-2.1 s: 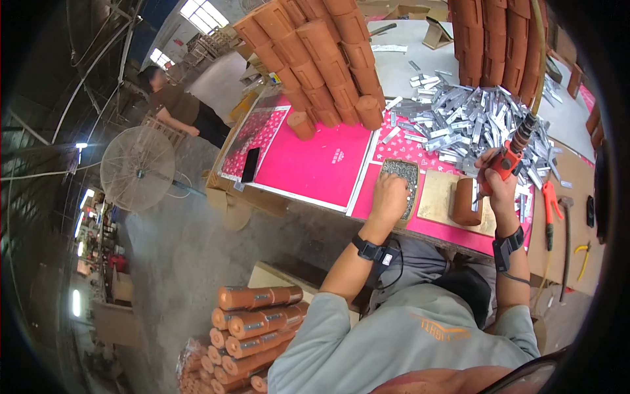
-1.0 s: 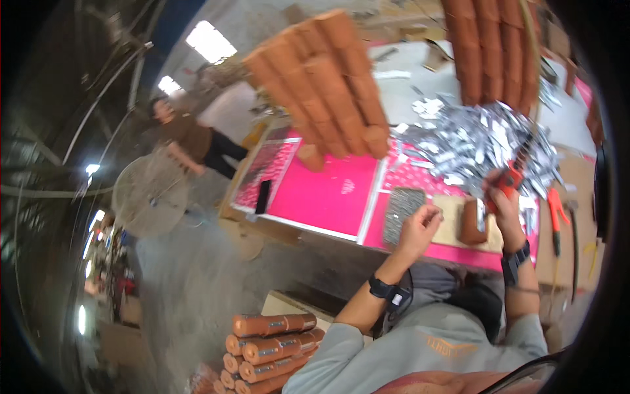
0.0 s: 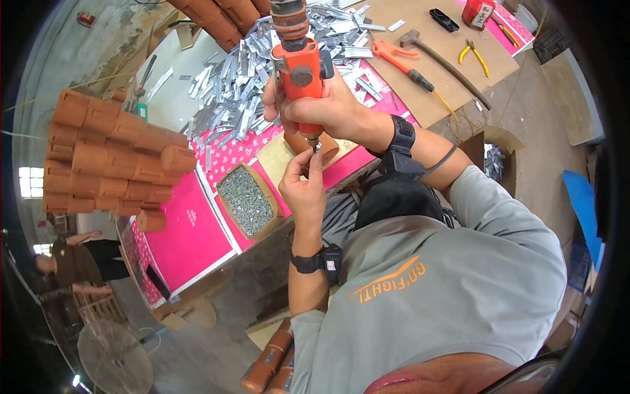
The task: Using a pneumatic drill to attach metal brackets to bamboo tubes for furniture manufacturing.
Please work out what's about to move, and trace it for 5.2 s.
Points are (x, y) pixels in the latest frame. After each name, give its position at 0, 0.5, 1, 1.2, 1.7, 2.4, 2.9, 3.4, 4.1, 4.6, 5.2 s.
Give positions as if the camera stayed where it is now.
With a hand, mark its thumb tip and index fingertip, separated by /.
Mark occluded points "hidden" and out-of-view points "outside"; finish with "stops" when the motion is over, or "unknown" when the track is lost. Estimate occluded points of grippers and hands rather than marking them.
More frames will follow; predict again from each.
orange pneumatic drill: (300, 71) (300, 73) (286, 62) (286, 63) (288, 69) (297, 81) (330, 95) (333, 96) (342, 61) (329, 63) (336, 72)
brown bamboo tube: (323, 147) (323, 147) (323, 147) (323, 147) (314, 140) (318, 141) (303, 146) (311, 144) (295, 277) outside outside
flat metal bracket: (310, 138) (310, 138) (310, 138) (310, 138) (305, 133) (311, 135) (311, 134) (315, 134) (291, 283) hidden hidden
small screw: (315, 149) (317, 148) (301, 123) (301, 125) hidden hidden hidden hidden hidden hidden hidden
left hand: (318, 155)/(313, 151) (318, 154)/(313, 151) (303, 130)/(298, 125) (305, 131)/(298, 127) (340, 146)/(284, 119) (333, 151)/(298, 114) (314, 166)/(281, 130) (325, 152)/(295, 131) (314, 277)/(275, 280) (351, 391)/outside outside
right hand: (288, 110)/(272, 99) (290, 113)/(272, 99) (274, 91)/(263, 72) (275, 91)/(264, 75) (277, 103)/(268, 93) (297, 110)/(278, 87) (323, 118)/(312, 104) (323, 115)/(314, 103) (336, 84)/(323, 72) (324, 85)/(312, 77) (328, 91)/(315, 81)

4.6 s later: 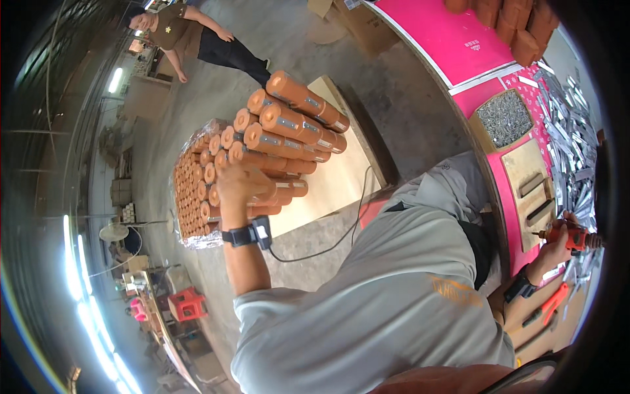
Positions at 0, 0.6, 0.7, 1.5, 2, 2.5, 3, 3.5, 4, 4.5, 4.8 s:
orange pneumatic drill: (574, 238) (567, 241) (567, 241) (559, 237) (561, 229) (557, 237) (556, 232) (564, 221) stops
brown bamboo tube: (246, 184) (229, 187) (233, 186) hidden hidden hidden hidden hidden hidden hidden hidden
brown bamboo tube: hidden hidden hidden hidden hidden hidden hidden (549, 184) (539, 211) stops
left hand: (264, 192)/(240, 166) (244, 186)/(216, 175) (244, 186)/(217, 175) (355, 107)/(341, 81) (531, 87)/(534, 65) unknown
right hand: (563, 226)/(570, 216) (558, 227)/(566, 217) (558, 228)/(566, 217) (548, 223)/(560, 215) (551, 217)/(559, 211) (547, 224)/(555, 219) (547, 220)/(554, 216) (553, 213)/(561, 207) stops

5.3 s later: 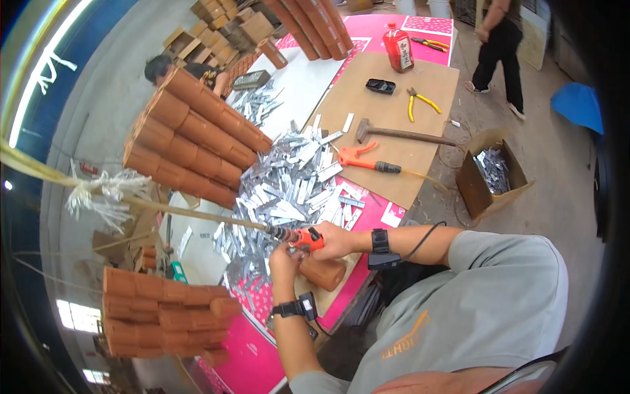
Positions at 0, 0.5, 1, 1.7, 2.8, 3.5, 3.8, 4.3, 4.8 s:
flat metal bracket: hidden hidden (273, 270) (299, 262) (313, 270) stops
left hand: (301, 255)/(292, 252) (289, 255)/(283, 254) (277, 263)/(279, 257) (295, 247)/(306, 245) (306, 255)/(306, 254) (289, 319)/(283, 319) (290, 322)/(286, 324) (284, 321)/(278, 323) (289, 320)/(286, 321)

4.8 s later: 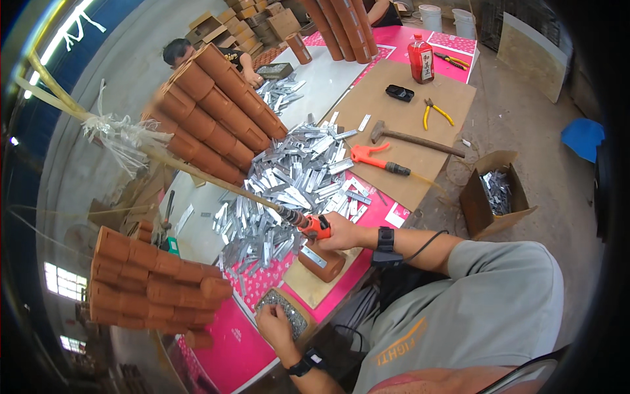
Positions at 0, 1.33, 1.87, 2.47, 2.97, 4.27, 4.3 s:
orange pneumatic drill: (314, 227) (280, 222) (287, 233) (277, 225) (280, 230) stops
small screw: hidden (330, 265) (330, 263) (321, 253) hidden hidden hidden
left hand: (279, 309)/(275, 309) (332, 269)/(331, 263) (332, 266)/(328, 264) (325, 256)/(321, 253) (324, 257)/(318, 255) (328, 258)/(317, 256) (329, 258)/(315, 255)
right hand: (316, 246)/(309, 237) (285, 254)/(267, 247) (294, 264)/(276, 257) (283, 250)/(266, 242) (289, 256)/(265, 246) stops

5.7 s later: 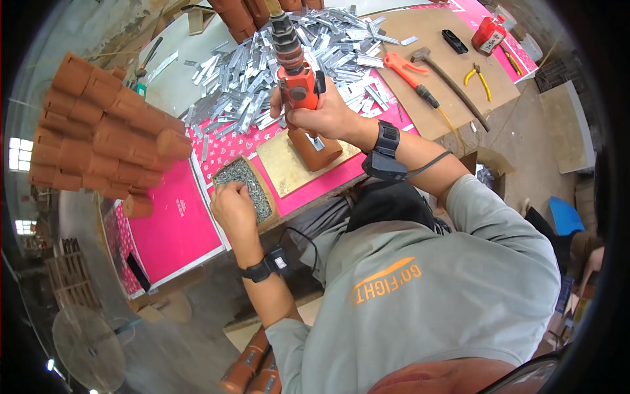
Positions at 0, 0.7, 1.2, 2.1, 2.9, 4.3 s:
orange pneumatic drill: (297, 85) (318, 57) (308, 51) (309, 69) (287, 60) (301, 64)
brown bamboo tube: (315, 146) (315, 146) (315, 146) (315, 146) (315, 146) (330, 136)
small screw: hidden hidden (306, 146) (314, 148) (301, 122) hidden
left hand: (244, 189)/(240, 188) (246, 174)/(241, 173) (306, 153)/(305, 147) (314, 153)/(313, 149) (306, 129)/(300, 125) (333, 154)/(304, 108)
right hand: (292, 117)/(275, 94) (307, 88)/(290, 75) (290, 88)/(272, 70) (296, 110)/(276, 92) (278, 91)/(265, 72) (296, 96)/(283, 77)

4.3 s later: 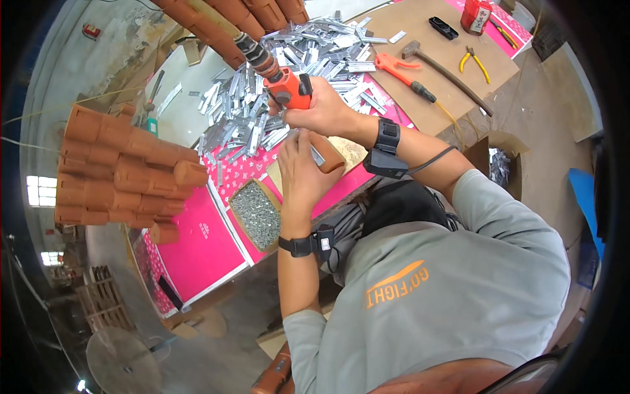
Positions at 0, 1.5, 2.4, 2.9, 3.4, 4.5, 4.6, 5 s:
orange pneumatic drill: (287, 89) (326, 119) (328, 120) stops
flat metal bracket: hidden (291, 129) (298, 135) (312, 152) stops
left hand: (337, 166)/(302, 126) (289, 134)/(281, 127) (293, 130)/(285, 119) (309, 149)/(302, 137) (334, 179)/(298, 134) (265, 209)/(261, 208) (264, 210)/(261, 208) (252, 211)/(250, 209)
right hand: (289, 119)/(273, 104) (323, 141)/(317, 130) (321, 140)/(314, 126) (324, 140)/(314, 126) (325, 141)/(313, 126) (330, 139)/(317, 123) (330, 139)/(318, 123) (329, 140)/(318, 129)

